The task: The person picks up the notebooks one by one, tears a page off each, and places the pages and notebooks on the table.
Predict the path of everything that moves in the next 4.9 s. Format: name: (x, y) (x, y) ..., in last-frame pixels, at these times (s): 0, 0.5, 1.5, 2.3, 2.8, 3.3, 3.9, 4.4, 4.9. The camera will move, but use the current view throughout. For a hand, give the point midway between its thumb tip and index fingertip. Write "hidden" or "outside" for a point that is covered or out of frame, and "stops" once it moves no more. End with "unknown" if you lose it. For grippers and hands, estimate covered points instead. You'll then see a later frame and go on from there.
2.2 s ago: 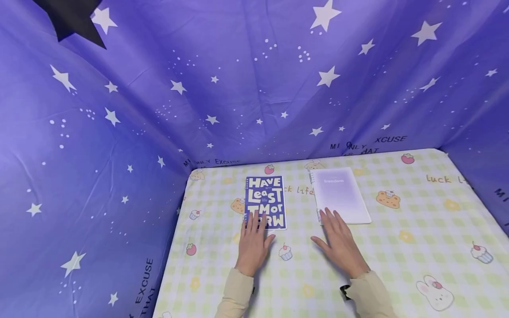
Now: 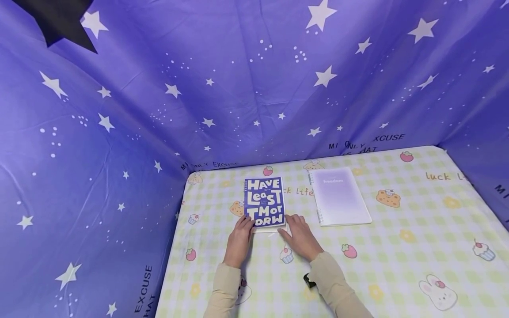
blue spiral notebook with white lettering: (265, 203) (264, 204) (260, 201) (259, 200) (257, 202) (247, 202) stops
left hand: (261, 225) (261, 227) (272, 221) (257, 218) (244, 217) (229, 215) (218, 219) (217, 223) (217, 226)
right hand: (288, 223) (287, 216) (278, 212) (265, 210) (251, 217) (242, 226) (241, 237) (246, 242) (247, 243)

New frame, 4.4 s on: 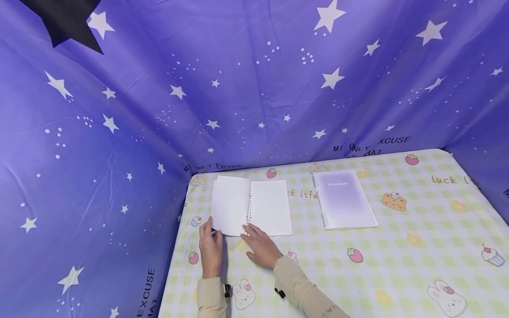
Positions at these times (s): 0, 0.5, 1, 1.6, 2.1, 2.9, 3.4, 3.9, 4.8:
left hand: (220, 225) (220, 228) (224, 227) (254, 221) (261, 223) stops
right hand: (250, 245) (250, 246) (253, 240) (270, 213) (285, 209) (289, 195) (289, 196) (285, 196) (279, 200)

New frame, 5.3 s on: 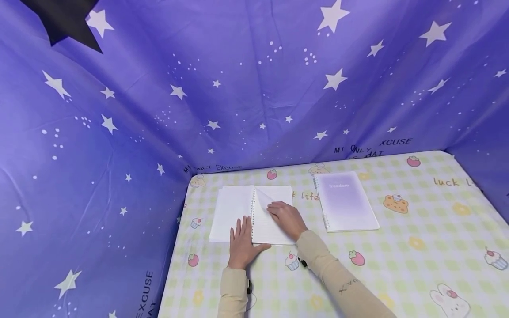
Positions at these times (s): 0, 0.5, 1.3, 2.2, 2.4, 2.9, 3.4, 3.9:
white notebook page: (272, 216) (269, 213) (266, 216) (265, 221) (264, 222) (262, 225) (262, 228) (262, 235)
right hand: (275, 212) (270, 222) (271, 227) (270, 234) (271, 235) (272, 241) (273, 245) (276, 251)

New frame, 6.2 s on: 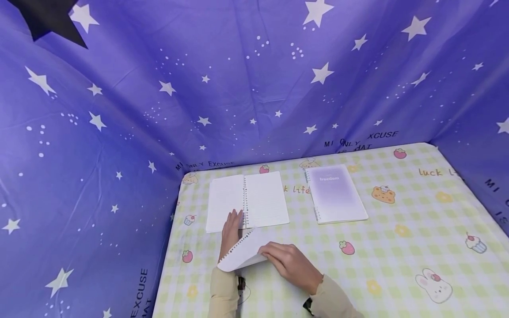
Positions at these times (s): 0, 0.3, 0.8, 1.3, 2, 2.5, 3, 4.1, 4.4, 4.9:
white notebook page: (251, 248) (253, 249) (253, 240) (261, 243) (266, 258) (269, 265) stops
left hand: (253, 222) (253, 232) (256, 245) (252, 256) (251, 267) (253, 274) (252, 275) (236, 252) (227, 237) (224, 229)
right hand: (267, 257) (269, 246) (274, 231) (279, 224) (284, 228) (287, 237) (287, 234) (270, 225) (257, 224) (248, 223)

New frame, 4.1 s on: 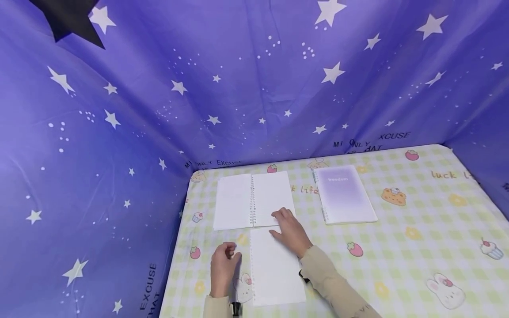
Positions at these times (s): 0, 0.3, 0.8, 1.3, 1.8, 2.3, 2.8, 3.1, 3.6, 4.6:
left hand: (244, 250) (235, 235) (232, 227) (230, 227) (225, 225) (221, 218) (221, 215) (223, 213) (230, 212) (240, 208)
right hand: (278, 224) (265, 223) (255, 222) (252, 221) (252, 220) (251, 221) (242, 218) (239, 217) (238, 214) (241, 208)

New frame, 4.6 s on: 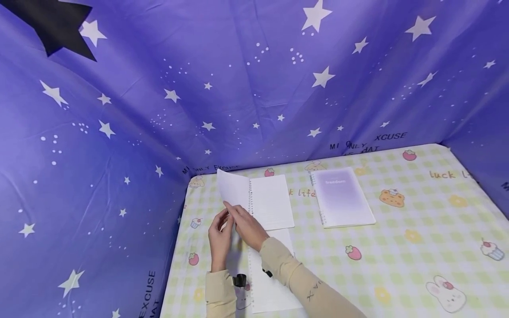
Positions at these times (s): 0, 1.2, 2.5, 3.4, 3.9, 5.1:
blue spiral notebook with white lettering: (251, 202) (257, 199) (266, 199) (267, 200) stops
left hand: (236, 213) (253, 215) (268, 217) (271, 219) (266, 212) (266, 211)
right hand: (237, 213) (257, 205) (284, 208) (292, 215) stops

